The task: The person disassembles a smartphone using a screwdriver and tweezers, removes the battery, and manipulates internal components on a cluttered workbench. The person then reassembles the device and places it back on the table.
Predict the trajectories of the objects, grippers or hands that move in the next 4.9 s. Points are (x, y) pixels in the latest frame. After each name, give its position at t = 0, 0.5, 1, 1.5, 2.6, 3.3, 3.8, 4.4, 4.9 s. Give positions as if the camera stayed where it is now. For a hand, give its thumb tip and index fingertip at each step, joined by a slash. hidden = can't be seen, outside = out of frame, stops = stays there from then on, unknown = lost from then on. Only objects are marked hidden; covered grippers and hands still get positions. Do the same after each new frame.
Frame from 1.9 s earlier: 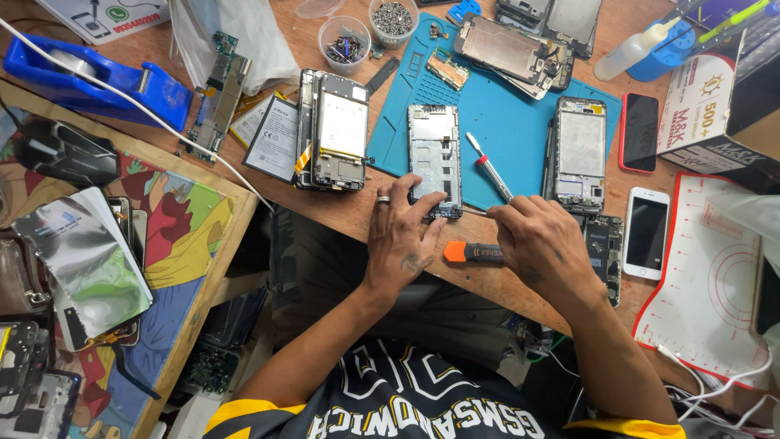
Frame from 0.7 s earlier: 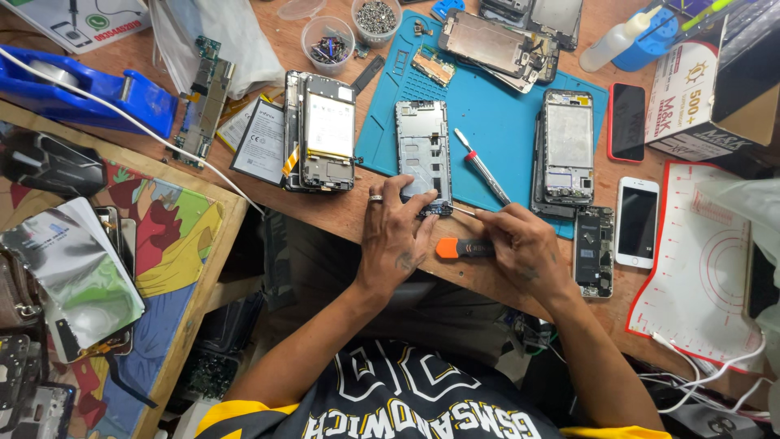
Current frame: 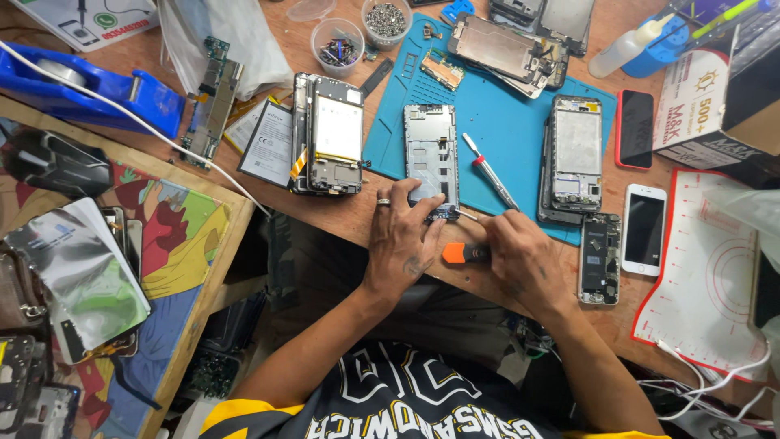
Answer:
metal tweezers: (473, 217) (478, 212) (473, 220) (472, 222) (464, 219) (522, 175) (515, 179) (523, 189) (523, 189)
small black phone module: (445, 213) (445, 213) (445, 213) (445, 213) (438, 214) (418, 199) (402, 188) (424, 204) (436, 200)
left hand: (443, 225)/(439, 199) (442, 224)/(435, 205) (437, 226)/(433, 205) (434, 225)/(431, 204) (438, 229)/(431, 203) (424, 202)/(416, 195) (396, 193)/(400, 173) (410, 215)/(414, 177) (426, 213)/(425, 208)
right hand: (488, 229)/(485, 223) (497, 223)/(491, 214) (495, 232)/(487, 221) (492, 235)/(485, 224) (481, 229)/(472, 216) (530, 194)/(530, 175) (512, 197)/(516, 174) (429, 204)/(435, 187) (443, 206)/(439, 185)

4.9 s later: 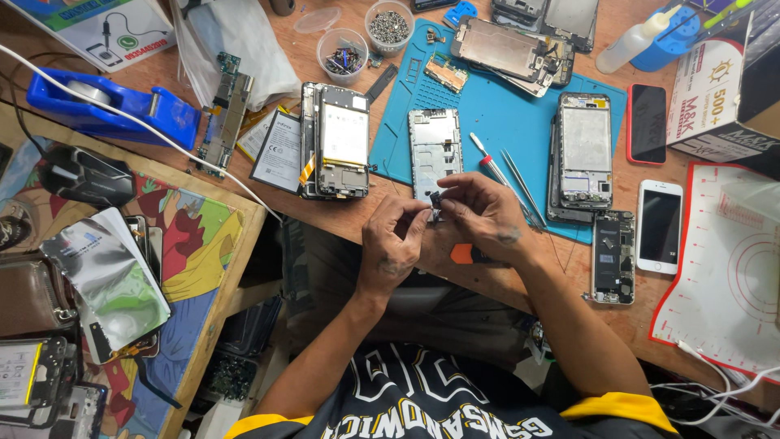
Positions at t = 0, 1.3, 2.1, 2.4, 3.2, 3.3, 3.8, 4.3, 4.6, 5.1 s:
small black phone module: (438, 200) (467, 193) stops
thin antenna cable: (568, 259) (568, 259) (567, 253) (572, 262) (586, 262) (587, 262) (584, 259) hidden hidden hidden
left hand: (427, 212)/(426, 207) (397, 209)/(409, 206) (397, 208)/(410, 199) (397, 210)/(409, 200) (401, 213)/(412, 203) stops
right hand: (445, 205)/(440, 185) (461, 205)/(456, 178) (574, 247)/(576, 236) (582, 258)/(601, 238) (572, 267)/(593, 250) (585, 272)/(607, 257) (587, 257)/(604, 252) (571, 251)/(583, 241) (573, 262)/(589, 247) (599, 261)/(601, 250)

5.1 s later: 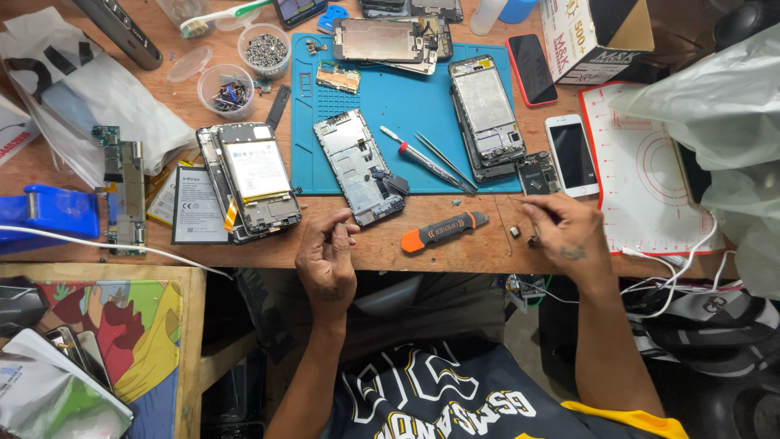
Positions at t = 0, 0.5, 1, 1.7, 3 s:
right hand: (528, 206)/(526, 197) (519, 231)/(520, 223) (517, 248)/(523, 247) (499, 196)/(501, 193) (487, 200)/(494, 200)

